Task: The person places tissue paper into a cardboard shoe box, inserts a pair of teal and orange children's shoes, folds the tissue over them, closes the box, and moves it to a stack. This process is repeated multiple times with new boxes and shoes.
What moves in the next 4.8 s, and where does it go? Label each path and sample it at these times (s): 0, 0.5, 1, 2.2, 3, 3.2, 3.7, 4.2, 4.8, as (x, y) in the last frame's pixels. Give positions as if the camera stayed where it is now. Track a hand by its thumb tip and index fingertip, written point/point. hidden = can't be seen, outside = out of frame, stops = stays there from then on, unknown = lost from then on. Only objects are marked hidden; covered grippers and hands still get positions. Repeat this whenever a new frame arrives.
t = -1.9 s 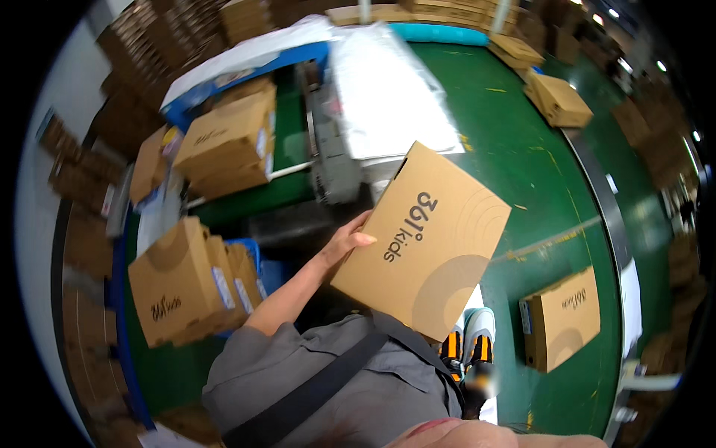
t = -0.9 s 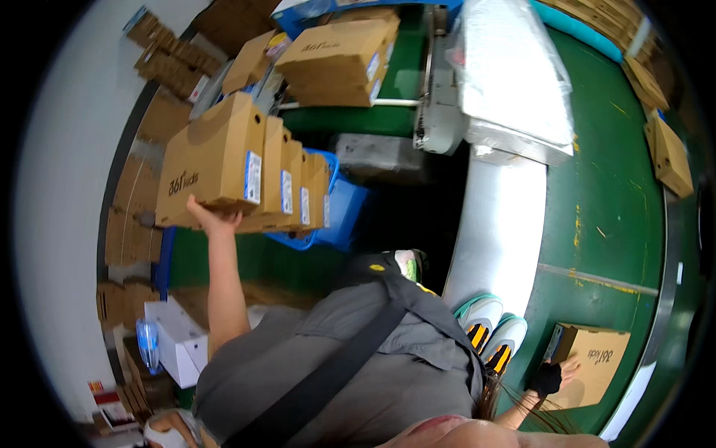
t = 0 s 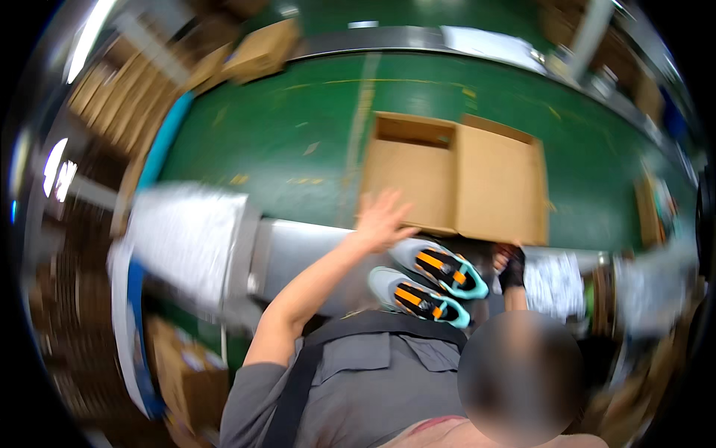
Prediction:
brown 361 kids shoe box: (453, 181) (449, 174) (436, 178) (376, 163) stops
grey, teal and orange child's shoe: (417, 299) (417, 299) (417, 299) (417, 299) (417, 299) (417, 299) (414, 301) (396, 163) hidden
white patterned tissue paper sheet: hidden hidden hidden (232, 188) (440, 167) (439, 179) (436, 179) (404, 172) (380, 167)
left hand: (413, 231)/(409, 204) (375, 242)/(378, 222) (198, 240)/(195, 236) (283, 156)/(289, 151) (301, 189)/(294, 192) (317, 183)/(323, 197) (330, 196)/(334, 194) (293, 186)/(295, 180) (364, 195)/(361, 174)
right hand: (515, 241)/(504, 244) (390, 206)/(414, 186) (370, 237)/(380, 231) (300, 203)/(331, 162) (545, 235)/(573, 228) (448, 290)/(462, 278) (420, 326)/(437, 294) (405, 162)/(422, 160) (459, 199)/(458, 195)

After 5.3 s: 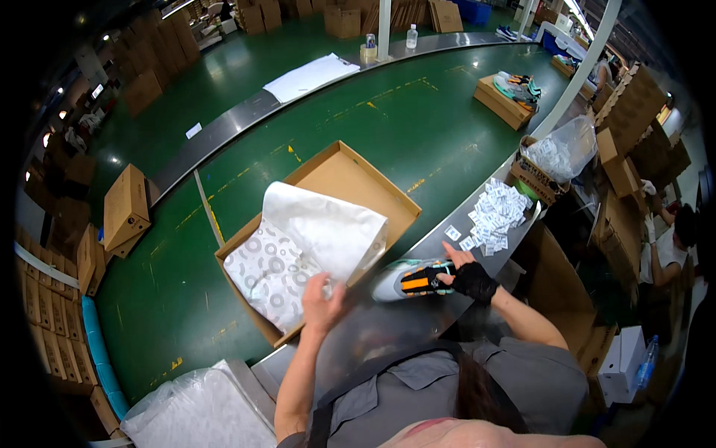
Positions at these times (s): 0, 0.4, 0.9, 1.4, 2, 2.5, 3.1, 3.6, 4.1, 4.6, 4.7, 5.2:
brown 361 kids shoe box: (322, 237) (322, 237) (322, 237) (322, 237) (322, 237) (322, 237) (284, 249) (266, 277) (313, 230) (303, 235) (302, 236) (246, 257)
grey, teal and orange child's shoe: (416, 280) (403, 300) (306, 321) (260, 324) (298, 273) hidden hidden hidden (271, 266) (278, 256) (272, 260) hidden
white patterned tissue paper sheet: (304, 249) (300, 257) (292, 248) (306, 230) (280, 254) (270, 276) (265, 282) (290, 230) stops
left hand: (342, 289)/(331, 277) (417, 328)/(403, 289) (312, 337)/(303, 321) (281, 349)/(252, 331) (296, 264)/(301, 268) (274, 279)/(284, 274) (235, 323)/(253, 306) (277, 304)/(268, 307) (285, 271)/(273, 272) (298, 258)/(295, 265) (293, 262)/(293, 266) (241, 293)/(250, 287)
right hand: (440, 277)/(445, 249) (433, 302)/(422, 278) (375, 235)/(360, 217) (356, 245)/(341, 244) (399, 313)/(389, 296) (321, 308)/(304, 299) (356, 250)/(355, 238) (350, 282)/(318, 281) (380, 250)/(379, 244) (371, 252)/(373, 252) (369, 258)/(372, 257) (333, 269)/(312, 258)

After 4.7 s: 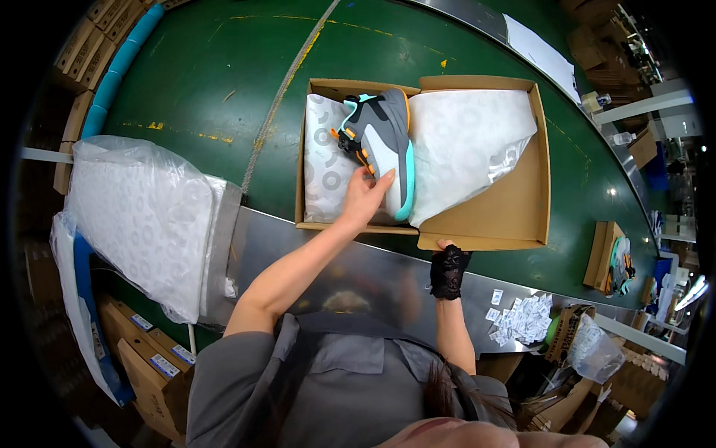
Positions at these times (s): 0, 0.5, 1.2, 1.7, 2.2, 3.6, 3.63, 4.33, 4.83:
brown 361 kids shoe box: (423, 162) (370, 129) (370, 159) (369, 182) (177, 441) hidden hidden hidden hidden
left hand: (392, 173)/(382, 170) (314, 141)/(327, 142) (321, 180)/(320, 186) (315, 159)/(342, 164) (124, 365)/(143, 317) outside/(229, 444) (251, 431)/(227, 424) (407, 310)/(406, 267) (392, 308)/(393, 267)
right hand: (441, 243)/(443, 244) (413, 220)/(412, 193) (407, 238)/(389, 215) (444, 221)/(426, 182) (399, 239)/(401, 218) (349, 268)/(354, 252) (353, 269)/(357, 252) (580, 266)/(577, 269) (583, 258)/(577, 260)

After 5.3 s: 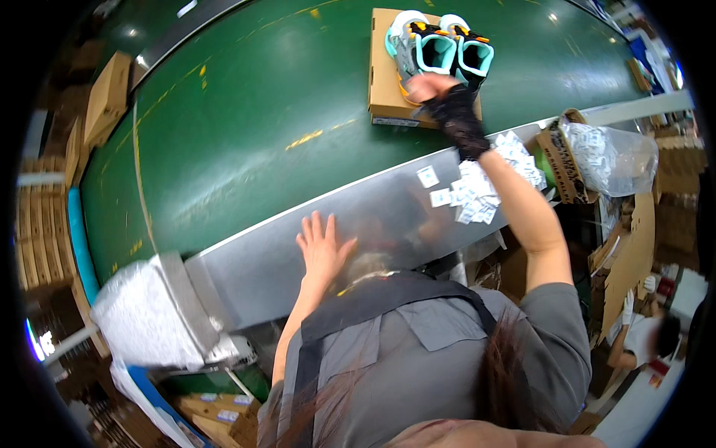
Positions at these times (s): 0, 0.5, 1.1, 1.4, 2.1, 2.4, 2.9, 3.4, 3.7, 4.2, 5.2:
brown 361 kids shoe box: (416, 76) (416, 76) (416, 76) (365, 85) (332, 112) (332, 112) (322, 113) (315, 119) (224, 157) stops
grey, teal and orange child's shoe: (418, 54) (390, 63) (307, 276) (307, 276) (307, 276) (307, 276) (307, 276) (307, 276) (307, 276) (307, 276) (251, 195)
grey, teal and orange child's shoe: (467, 52) (433, 45) (290, 241) (283, 252) stops
white patterned tissue paper sheet: hidden hidden hidden hidden hidden hidden hidden hidden (120, 234) (255, 165) (230, 154)
small white desiccant packet: (427, 177) (427, 177) (427, 177) (427, 177) (428, 180) (381, 173) (273, 164) (273, 164) (273, 164) hidden hidden
left hand: (351, 244)/(328, 217) (282, 265)/(270, 251) (299, 214)/(296, 220) (299, 203)/(278, 177) (237, 208)/(236, 201) unknown
right hand: (413, 96)/(414, 95) (414, 65)/(431, 59) (344, 187)/(342, 175) (349, 145)/(354, 112) (420, 178)/(425, 170) (408, 181)/(411, 178) (274, 211)/(281, 201) (271, 217)/(273, 204) (200, 210)/(198, 174) (493, 101)/(513, 94) (268, 232)/(268, 211)

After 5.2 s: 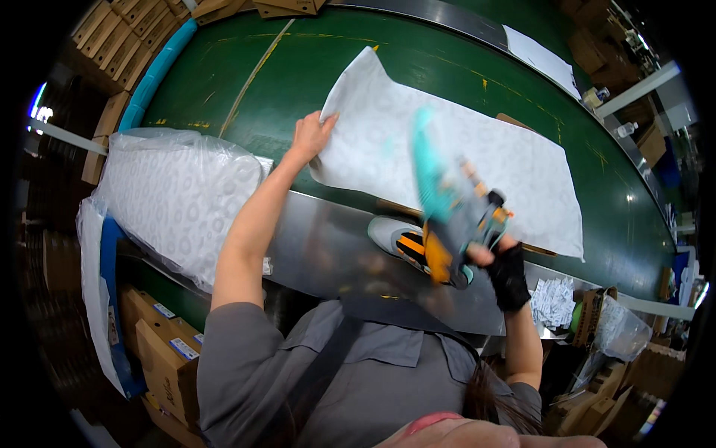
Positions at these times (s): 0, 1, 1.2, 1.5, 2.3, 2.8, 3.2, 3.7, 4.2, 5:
brown 361 kids shoe box: (459, 185) (459, 185) (459, 185) (459, 185) (455, 135) (410, 147) (403, 161) (210, 287) hidden outside
grey, teal and orange child's shoe: (403, 241) (420, 248) (430, 234) (430, 191) (445, 154) hidden hidden hidden hidden hidden
left hand: (339, 116)/(327, 122) (423, 181)/(419, 150) (422, 249)/(428, 206) (401, 224)/(394, 174) (379, 143)/(382, 146) (374, 152)/(381, 160) (359, 183)/(372, 176) (214, 433)/(215, 395) unknown
right hand: (469, 248)/(469, 232) (440, 288)/(449, 278) (445, 272)/(452, 264) (484, 240)/(488, 228) (470, 216)/(478, 204) (452, 216)/(439, 190) (485, 222)/(500, 193) (433, 239)/(435, 215) (432, 241)/(434, 222) (431, 242)/(435, 221)

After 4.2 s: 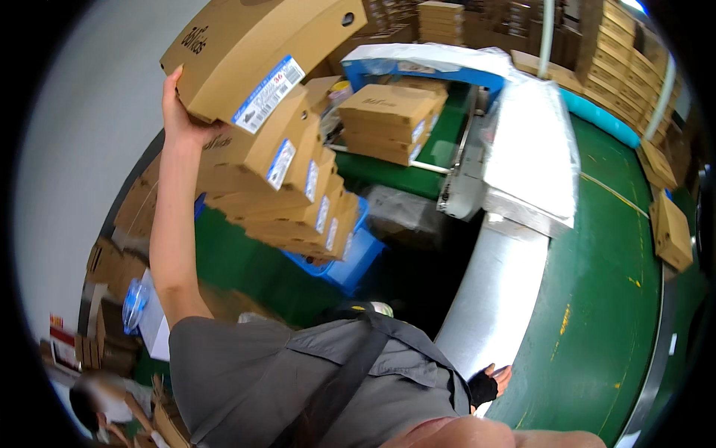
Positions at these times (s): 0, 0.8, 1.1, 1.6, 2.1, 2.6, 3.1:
brown 361 kids shoe box: (260, 56) (219, 122) (222, 116) (222, 116) hidden hidden hidden
left hand: (183, 69)/(213, 67) (171, 144)/(185, 160) (164, 183)/(170, 189) (407, 301)/(409, 286) (493, 330)/(511, 325) (478, 322)/(500, 326) (501, 329)/(515, 328)
right hand: (494, 366)/(511, 367) (497, 363)/(512, 367) (496, 365)/(511, 369) (483, 382)/(495, 383) (436, 394)/(443, 397) (438, 381)/(446, 389) (397, 388)/(398, 401)

